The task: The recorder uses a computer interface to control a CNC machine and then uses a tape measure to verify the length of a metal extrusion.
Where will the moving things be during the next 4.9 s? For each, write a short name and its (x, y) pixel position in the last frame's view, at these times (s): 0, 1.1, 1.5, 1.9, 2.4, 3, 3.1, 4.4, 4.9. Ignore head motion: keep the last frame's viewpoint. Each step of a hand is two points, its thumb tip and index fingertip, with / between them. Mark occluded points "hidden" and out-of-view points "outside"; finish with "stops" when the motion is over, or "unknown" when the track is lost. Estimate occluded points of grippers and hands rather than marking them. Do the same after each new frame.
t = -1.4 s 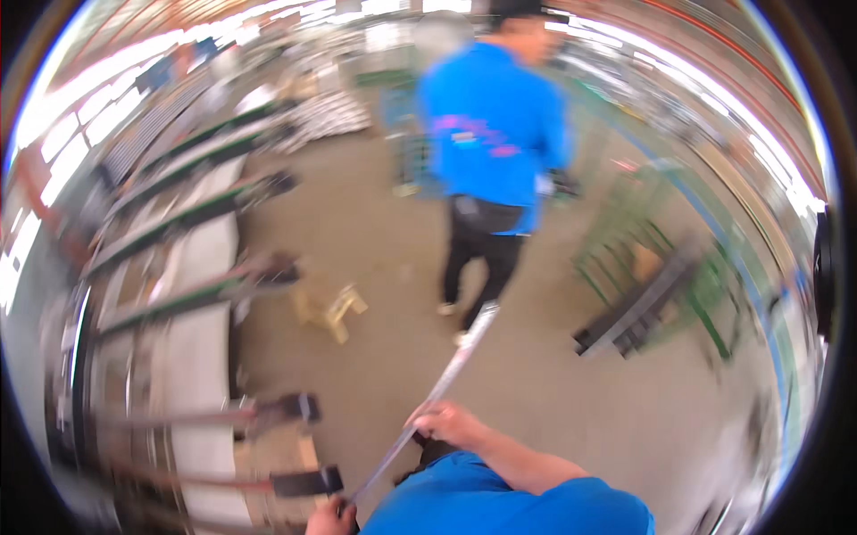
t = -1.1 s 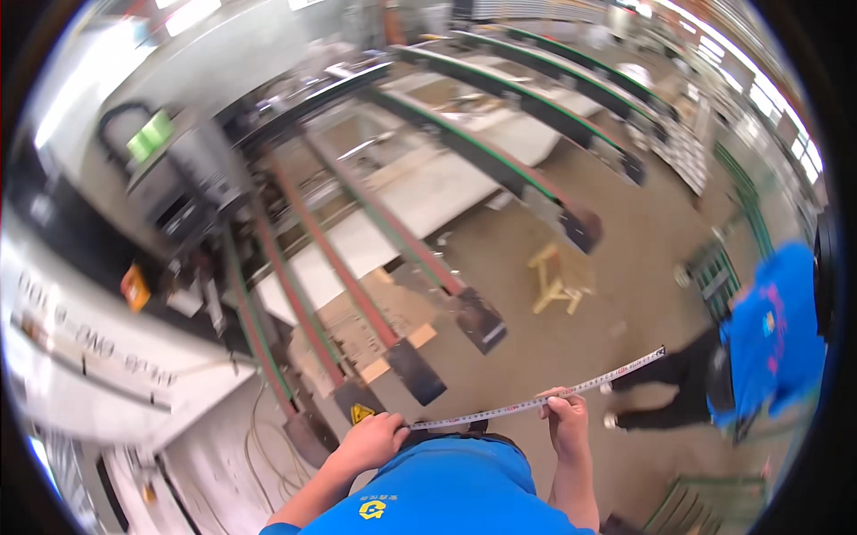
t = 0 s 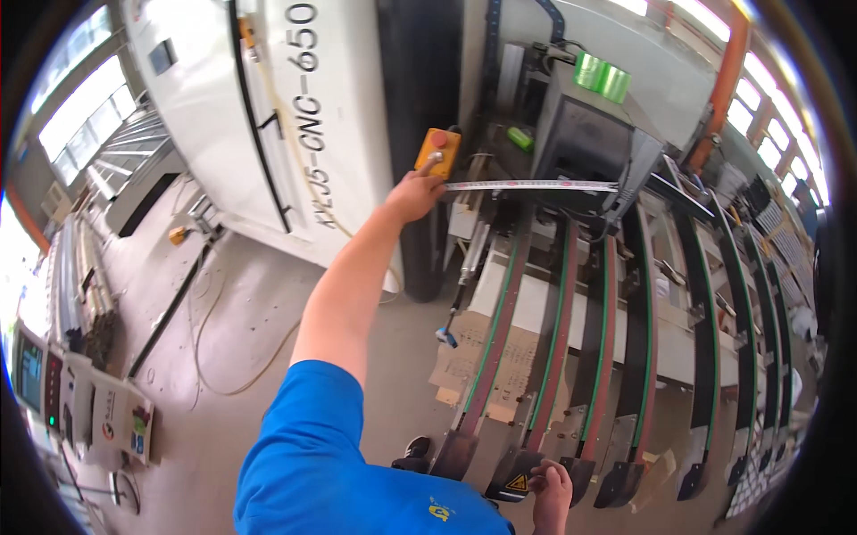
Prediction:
tape measure with white blade: (522, 185) (508, 172) (508, 174) (493, 164) (429, 236) (326, 355) (342, 364) (557, 480) (600, 482)
long dark metal extrusion: (683, 197) (683, 197) (683, 197) (683, 197) (683, 243) (665, 247) (668, 255) (607, 467) (607, 467)
left hand: (440, 190)/(438, 189) (430, 175)/(428, 173) (428, 171)/(427, 168) (415, 172)/(410, 174) (288, 334)/(278, 330) (325, 455)/(319, 451) (340, 450)/(338, 450) (470, 463)/(460, 462) (408, 424)/(402, 420)
right hand: (554, 468)/(545, 463) (535, 469)/(528, 463) (565, 465)/(560, 460) (630, 394)/(632, 393) (642, 246)/(647, 234) (626, 233)/(624, 229) (626, 244)/(625, 240) (512, 486)/(500, 474) (668, 486)/(663, 485)

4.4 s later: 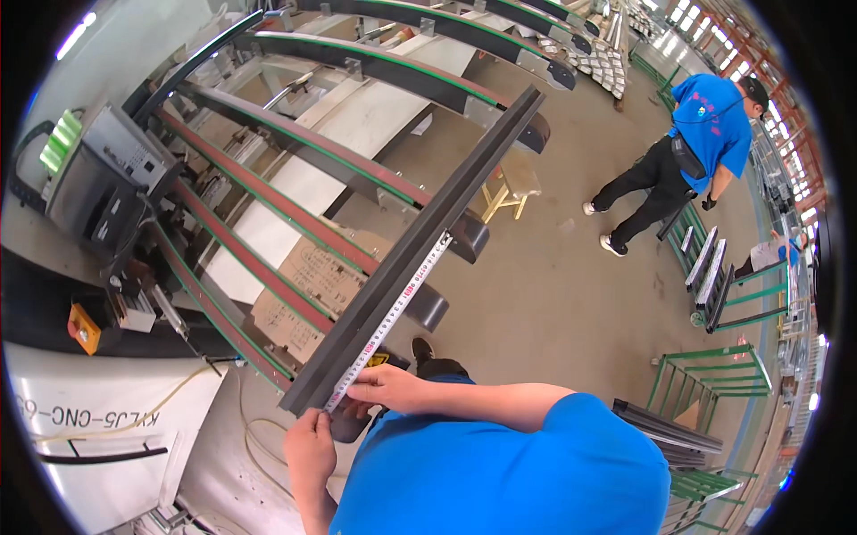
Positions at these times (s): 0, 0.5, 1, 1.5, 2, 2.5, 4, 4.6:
tape measure with white blade: (387, 324) (431, 261) (453, 243) (454, 245) (455, 243) (456, 249) (415, 320) (420, 316)
left hand: (322, 416)/(325, 420) (282, 448)/(283, 448) (290, 458)/(292, 460) (296, 454)/(299, 462) (297, 455)/(300, 459) (300, 463)/(302, 467) (309, 436)/(314, 427) (308, 435)/(314, 426)
right hand: (352, 392)/(343, 392) (504, 165)/(498, 172) (530, 137)/(525, 139) stops

